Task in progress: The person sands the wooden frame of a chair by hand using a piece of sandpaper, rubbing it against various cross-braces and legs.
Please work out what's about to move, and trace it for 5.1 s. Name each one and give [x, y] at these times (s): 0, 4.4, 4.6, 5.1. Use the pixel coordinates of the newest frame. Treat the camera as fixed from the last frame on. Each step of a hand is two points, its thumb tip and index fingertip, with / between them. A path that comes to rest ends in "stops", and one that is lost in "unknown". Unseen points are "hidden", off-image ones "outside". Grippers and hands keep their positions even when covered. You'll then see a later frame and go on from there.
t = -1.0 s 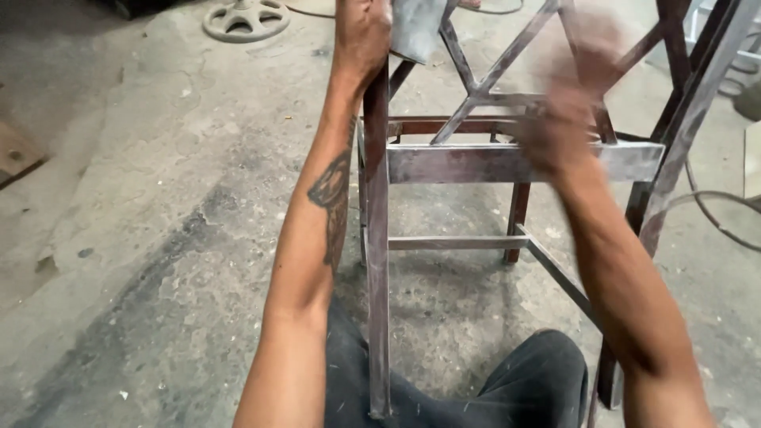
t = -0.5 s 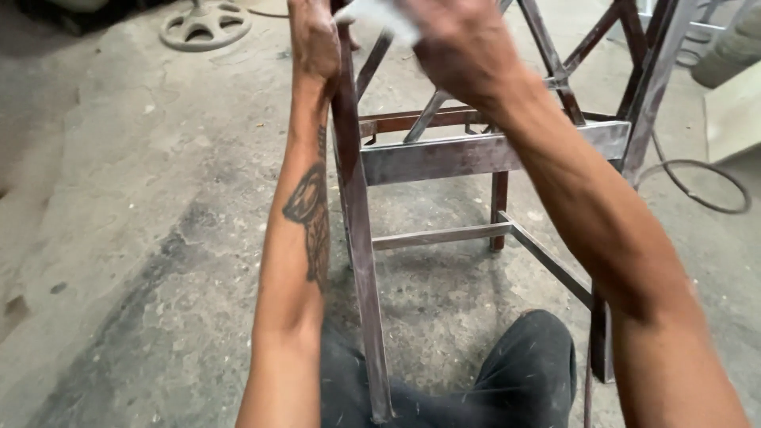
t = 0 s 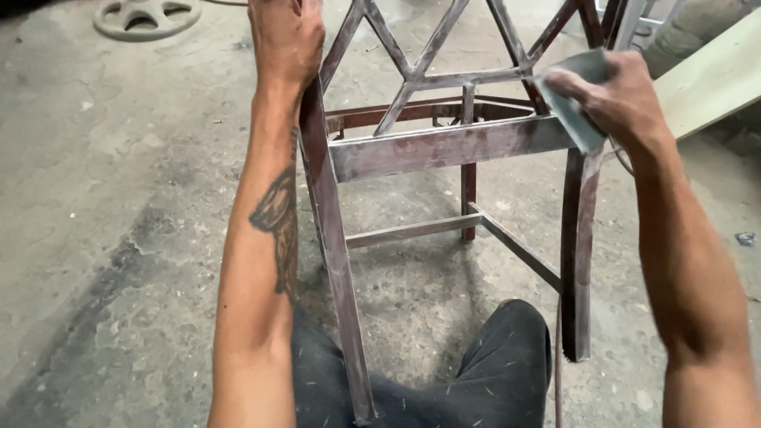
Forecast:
gray sandpaper piece: [574, 100] [555, 80] [585, 81] [563, 87]
right hand: [553, 81]/[565, 69] [546, 64]/[563, 83] [581, 50]/[595, 68] [549, 65]/[566, 67]

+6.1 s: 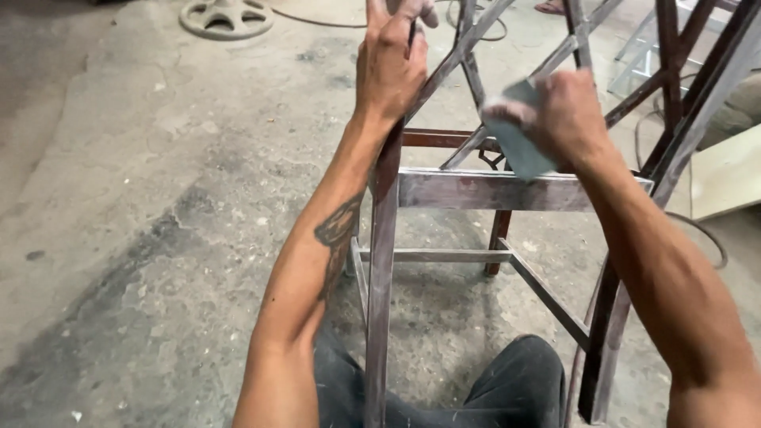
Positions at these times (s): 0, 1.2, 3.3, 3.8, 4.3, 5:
wooden chair frame: [518, 193] [520, 193] [502, 190] [513, 190] [516, 187] [523, 183]
gray sandpaper piece: [521, 131] [491, 98] [520, 157] [529, 144] [582, 154] [584, 144]
left hand: [411, 36]/[428, 24] [411, 38]/[428, 24] [420, 33]/[424, 31] [414, 37]/[407, 53] stops
right hand: [486, 105]/[523, 117] [465, 56]/[495, 73] [495, 124]/[522, 134] [495, 126]/[539, 132] [553, 125]/[595, 146] [553, 165]/[550, 126]

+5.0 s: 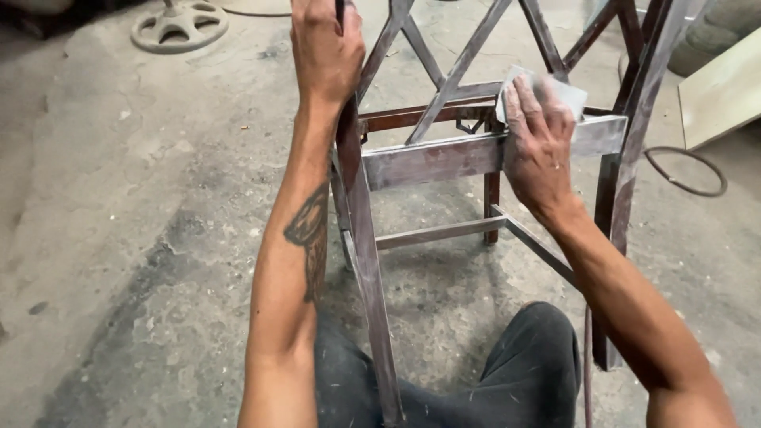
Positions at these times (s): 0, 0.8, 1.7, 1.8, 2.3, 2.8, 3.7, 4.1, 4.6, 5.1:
wooden chair frame: [490, 152] [480, 155] [471, 155] [491, 152] [489, 148] [490, 146] [499, 152] [505, 155] [507, 176] [490, 163]
gray sandpaper piece: [547, 100] [540, 109] [525, 121] [560, 117] [549, 99] [556, 90] [674, 135] [588, 103] [659, 90] [642, 85]
left hand: [343, 5]/[342, 37] [342, 5]/[345, 14] [338, 7]/outside [341, 5]/outside [337, 2]/outside [335, 2]/outside [335, 1]/outside outside [334, 42]/outside outside
right hand: [519, 127]/[508, 87] [508, 134]/[490, 92] [509, 149]/[487, 89] [531, 129]/[516, 87] [543, 115]/[533, 72] [526, 106]/[531, 67] [703, 108]/[703, 102] [603, 70]/[590, 82] [692, 50]/[685, 93] [669, 57]/[644, 65]

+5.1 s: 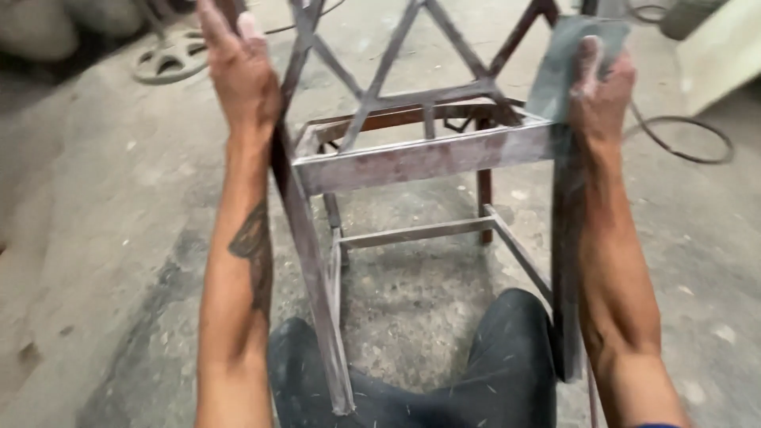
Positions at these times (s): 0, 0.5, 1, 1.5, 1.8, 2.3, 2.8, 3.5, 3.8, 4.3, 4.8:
gray sandpaper piece: [573, 65] [584, 38] [577, 43] [320, 108] [352, 110] [359, 104] [318, 111] [381, 111] [392, 98] [344, 126] [419, 116]
left hand: [244, 19]/outside [582, 69]/[561, 30] [562, 61]/[537, 3] [306, 105]/[310, 90] [358, 112]/[334, 78] [361, 133]/[340, 89] [321, 118]/[340, 154] [350, 109]/[396, 85] [356, 103]/[402, 75] [346, 135]/[348, 101] [403, 109]/[438, 89]
right hand: [590, 35]/[575, 45] [599, 37]/[578, 34] [613, 47]/[603, 45] [590, 35]/[598, 51] [589, 37]/[601, 54] [592, 39]/[605, 52] [592, 39]/[597, 58] [585, 40]/[590, 58] [591, 38]/[583, 61] [594, 38]/[595, 61] [593, 43]/[600, 63]

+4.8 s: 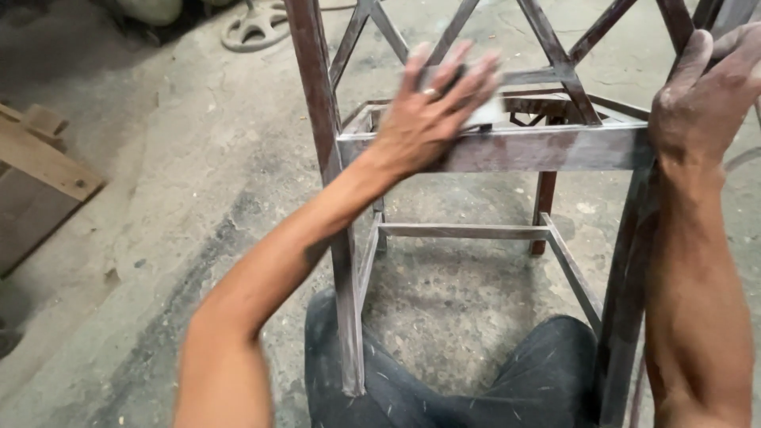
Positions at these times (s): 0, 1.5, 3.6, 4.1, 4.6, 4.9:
gray sandpaper piece: [476, 102] [447, 55] [503, 51] [516, 53] [530, 55] [504, 99]
left hand: [459, 94]/[501, 74] [430, 66]/[436, 55] [512, 85]/outside unknown
right hand: [710, 32]/[714, 57] [709, 22]/[718, 33] [718, 37]/[758, 23] [714, 39]/[728, 51] [712, 35]/[738, 25] [718, 37]/[727, 47]

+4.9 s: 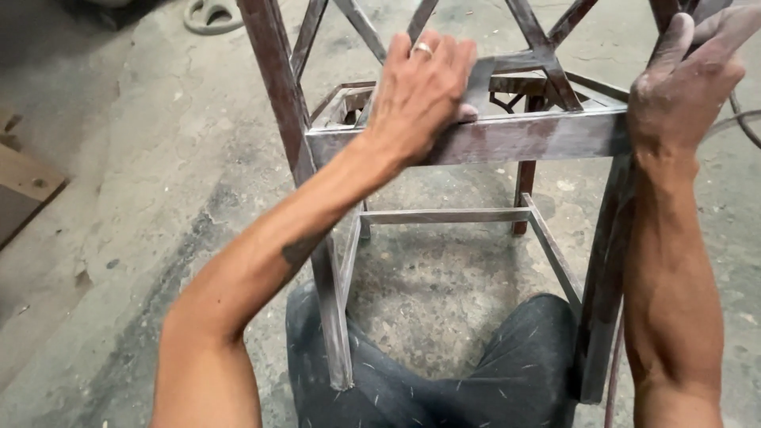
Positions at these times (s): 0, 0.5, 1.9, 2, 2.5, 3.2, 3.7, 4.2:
wooden chair frame: [473, 140] [472, 141] [498, 140] [483, 141] [451, 142] [440, 143] stops
gray sandpaper piece: [476, 83] hidden [413, 139] [403, 137] [521, 78] [484, 91] [475, 100] [476, 81]
right hand: [688, 12]/[697, 22] [693, 13]/[691, 36] [409, 146]/[437, 114] [391, 137]/[416, 107] [524, 83]/[508, 70] [469, 94]/[519, 104] [460, 99]/[517, 107] [467, 72]/[499, 95]

